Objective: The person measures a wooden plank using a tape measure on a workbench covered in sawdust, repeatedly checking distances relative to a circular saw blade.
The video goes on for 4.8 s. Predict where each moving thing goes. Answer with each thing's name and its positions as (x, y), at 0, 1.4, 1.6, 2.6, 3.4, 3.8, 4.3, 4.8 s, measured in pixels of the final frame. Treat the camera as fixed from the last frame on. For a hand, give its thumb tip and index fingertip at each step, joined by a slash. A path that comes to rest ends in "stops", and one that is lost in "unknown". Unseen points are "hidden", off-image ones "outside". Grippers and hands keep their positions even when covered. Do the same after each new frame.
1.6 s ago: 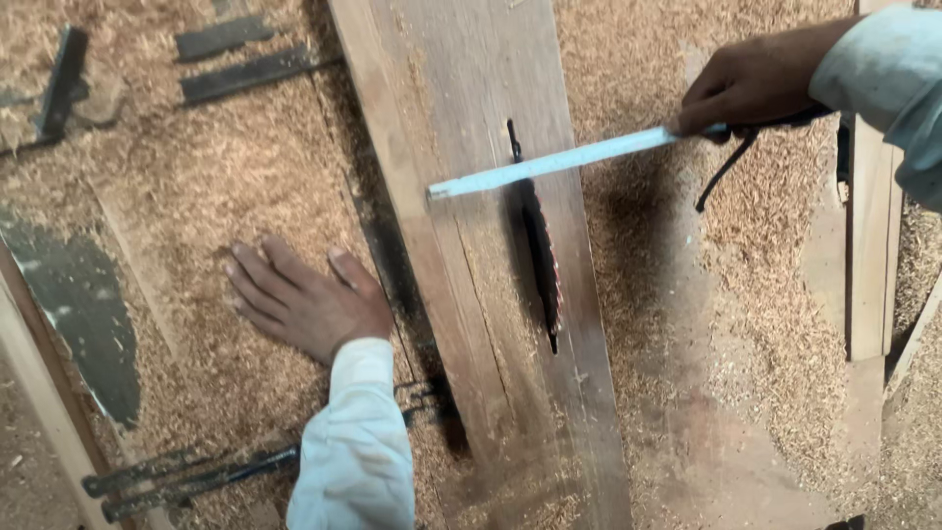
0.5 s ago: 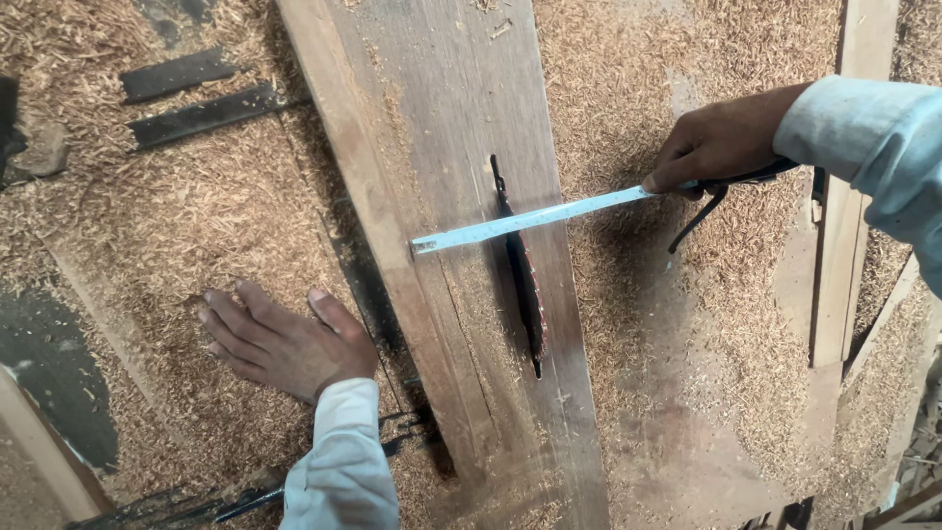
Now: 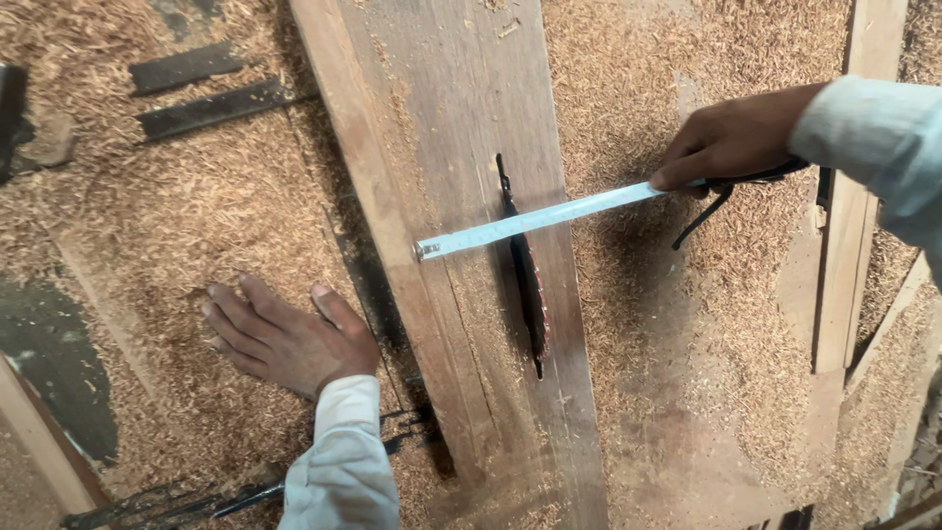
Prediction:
black tape measure: (630, 194) (646, 135) (656, 135) (648, 168) (633, 172) (636, 181) (647, 200) (700, 216)
long wooden fence strip: (390, 224) (390, 224) (390, 224) (390, 224) (374, 269) (396, 280) stops
left hand: (317, 288)/(240, 274) outside outside outside outside outside (306, 300)/(228, 279) (304, 289)/(232, 262)
right hand: (660, 188)/(708, 197) (728, 92)/(691, 105) (714, 100)/(690, 111) (751, 132)/(698, 131) (728, 126)/(683, 133) (728, 134)/(676, 140) (740, 163)/(693, 162) (738, 233)/(747, 239)

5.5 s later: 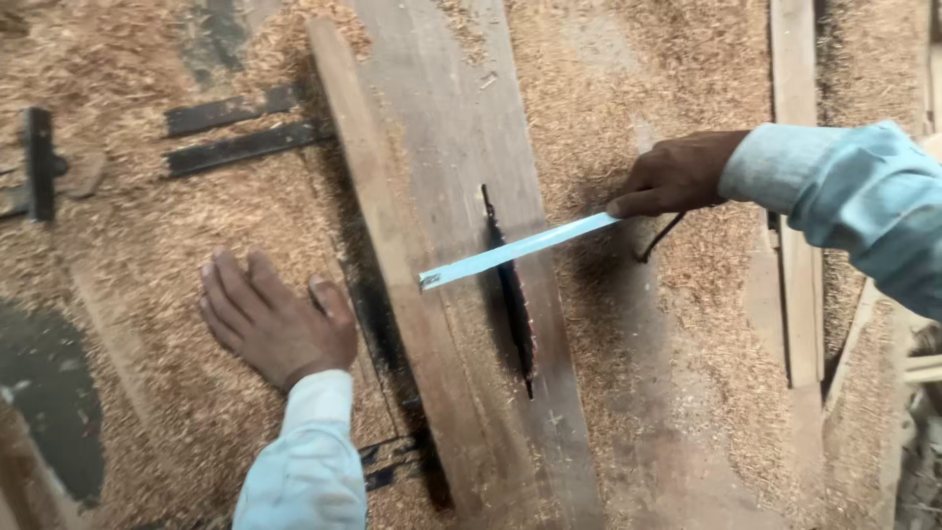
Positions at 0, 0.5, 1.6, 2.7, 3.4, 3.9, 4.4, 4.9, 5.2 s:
black tape measure: (589, 224) (588, 219) (591, 225) (585, 231) (604, 231) (620, 412) (609, 378) (609, 372) (611, 368)
left hand: (315, 279)/(254, 251) (318, 282)/(260, 249) (323, 286)/(268, 254) (322, 288)/(270, 250) (311, 301)/(259, 264) (297, 289)/(239, 263) (245, 298)/(224, 264) (230, 293)/(219, 292) (230, 301)/(223, 291)
right hand: (614, 214)/(651, 221) (608, 208)/(643, 218) (609, 217)/(649, 231) (607, 221)/(646, 234) (633, 223)/(642, 222) (648, 410)/(653, 393) (652, 375)/(672, 364) (643, 372)/(651, 359) (645, 371)/(655, 357)

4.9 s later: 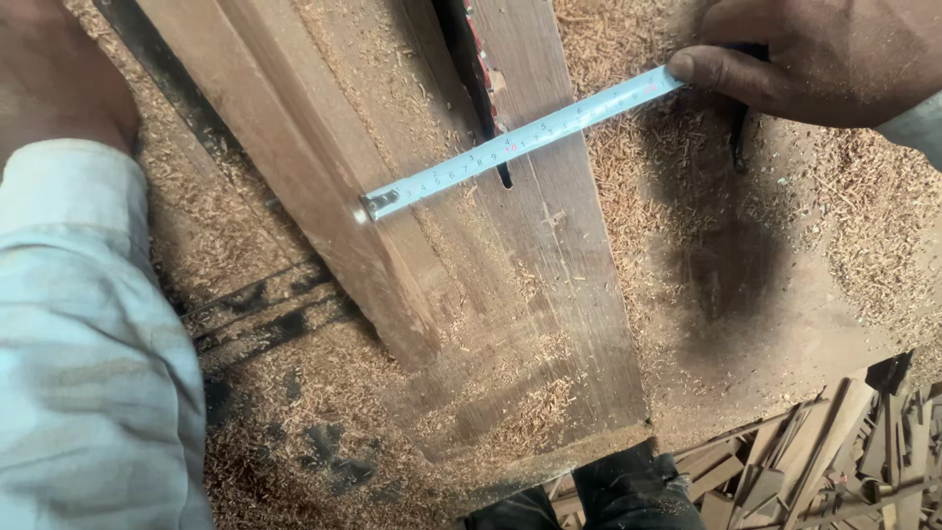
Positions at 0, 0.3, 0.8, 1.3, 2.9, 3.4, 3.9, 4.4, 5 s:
black tape measure: (626, 96) (629, 92) (633, 66) (635, 65) (827, 256) (726, 325) (728, 330) (703, 304) (691, 304)
long wooden fence strip: (253, 74) (253, 74) (253, 74) (253, 74) (253, 74) (253, 74) (253, 74) outside outside
left hand: (72, 40)/(51, 36) (77, 53)/(58, 36) (81, 53)/(69, 44) (85, 59)/(69, 48) outside (111, 34)/outside (799, 343)/(866, 336) (695, 345)/(762, 248) (591, 335)/(636, 223)
right hand: (680, 80)/(696, 63) (684, 81)/(704, 62) (689, 47)/(694, 47) (689, 45)/(690, 46) (812, 190)/(778, 230) (768, 270)/(719, 292) (760, 261)/(728, 268) (785, 254)/(730, 280) (748, 274)/(712, 278)

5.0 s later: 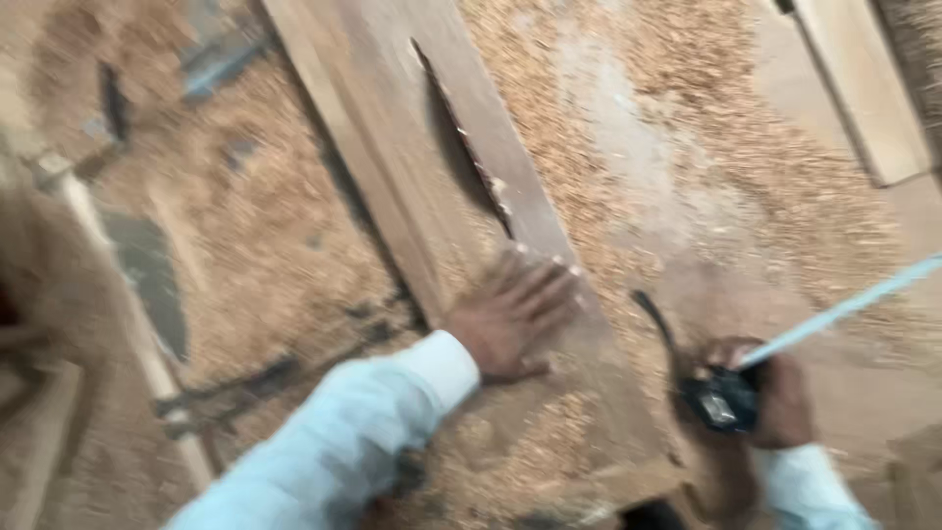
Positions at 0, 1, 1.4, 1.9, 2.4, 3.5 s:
black tape measure: (724, 396) (609, 153) (595, 147) (581, 149) stops
long wooden fence strip: (341, 125) (350, 183) stops
left hand: (564, 375)/(590, 298) (410, 309)/(362, 300) (416, 310)/(368, 296) (417, 309)/(372, 300) stops
right hand: (764, 359)/(741, 372) (638, 144)/(679, 133) (621, 134)/(659, 118) (601, 134)/(636, 119) (602, 133)/(643, 119) (599, 131)/(635, 120)

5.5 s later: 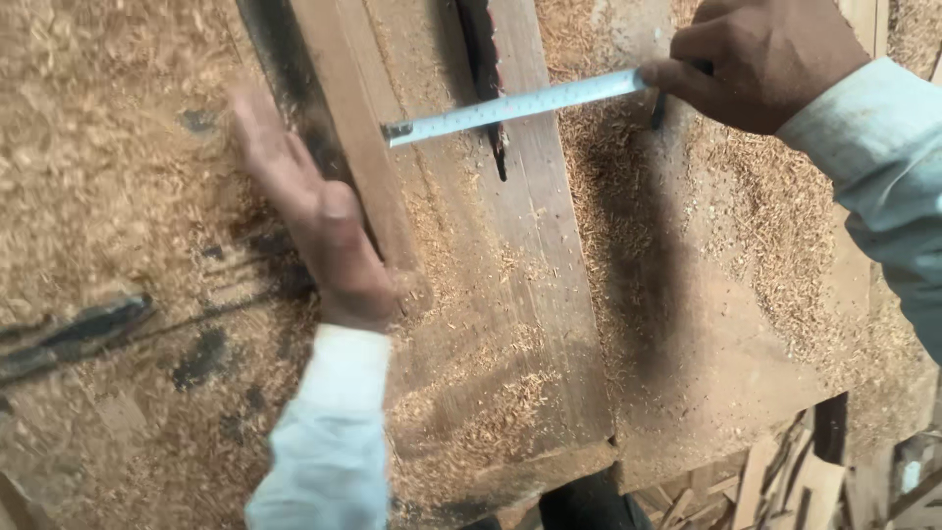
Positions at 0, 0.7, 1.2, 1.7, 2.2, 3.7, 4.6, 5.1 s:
black tape measure: (611, 85) (610, 80) (599, 79) (615, 87) (612, 84) (615, 84) (744, 248) (774, 365)
long wooden fence strip: (336, 59) (330, 58) (316, 52) (339, 58) (339, 58) (339, 58) (339, 58) outside
left hand: (344, 143)/(230, 105) (365, 219)/(285, 152) (282, 177)/(187, 118) (323, 285)/(271, 264) (329, 288)/(279, 263) (327, 285)/(277, 259) (342, 276)/(350, 278) (557, 319)/(602, 236)
right hand: (646, 76)/(682, 69) (649, 75)/(696, 75) (649, 78)/(686, 78) (656, 82)/(691, 77) (656, 76)/(690, 69) (653, 77)/(691, 79) (753, 213)/(733, 250) (792, 315)/(754, 339)

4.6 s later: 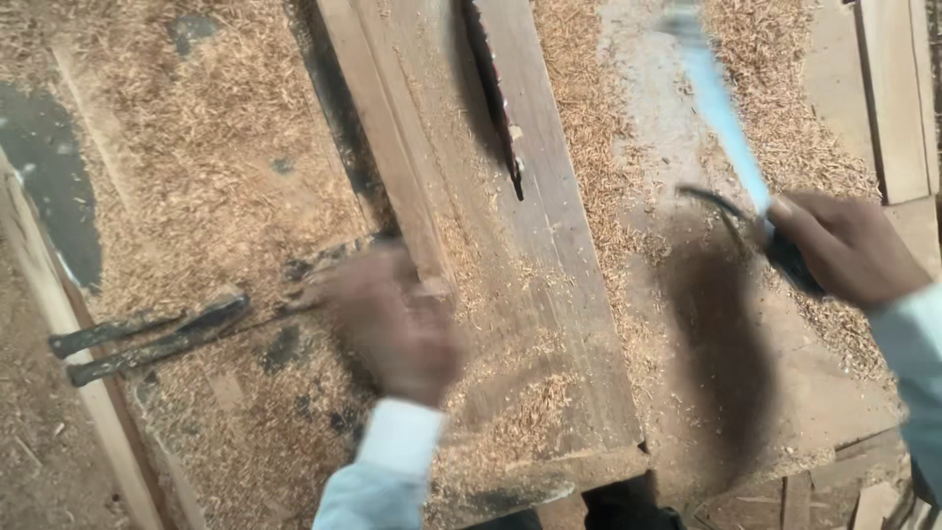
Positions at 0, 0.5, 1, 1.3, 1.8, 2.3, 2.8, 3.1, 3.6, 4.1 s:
black tape measure: (780, 243) (857, 375) (804, 361) (761, 353) (695, 259) (651, 153) (587, 109) stops
long wooden fence strip: (365, 81) (375, 39) (361, 32) (329, 45) stops
left hand: (409, 272)/(416, 275) (580, 302)/(618, 231) (551, 315)/(583, 246) (221, 292)/(164, 311) (203, 277)/(163, 317) (201, 263)/(125, 272) (235, 301)/(185, 284) (193, 269)/(156, 275) (194, 267)/(151, 267) (193, 266)/(151, 268)
right hand: (782, 208)/(771, 246) (870, 319)/(831, 347) (823, 321)/(785, 344) (774, 318)/(741, 340) (737, 193)/(694, 223) (688, 153)/(700, 180) (632, 99)/(683, 94) (624, 104)/(662, 100) stops

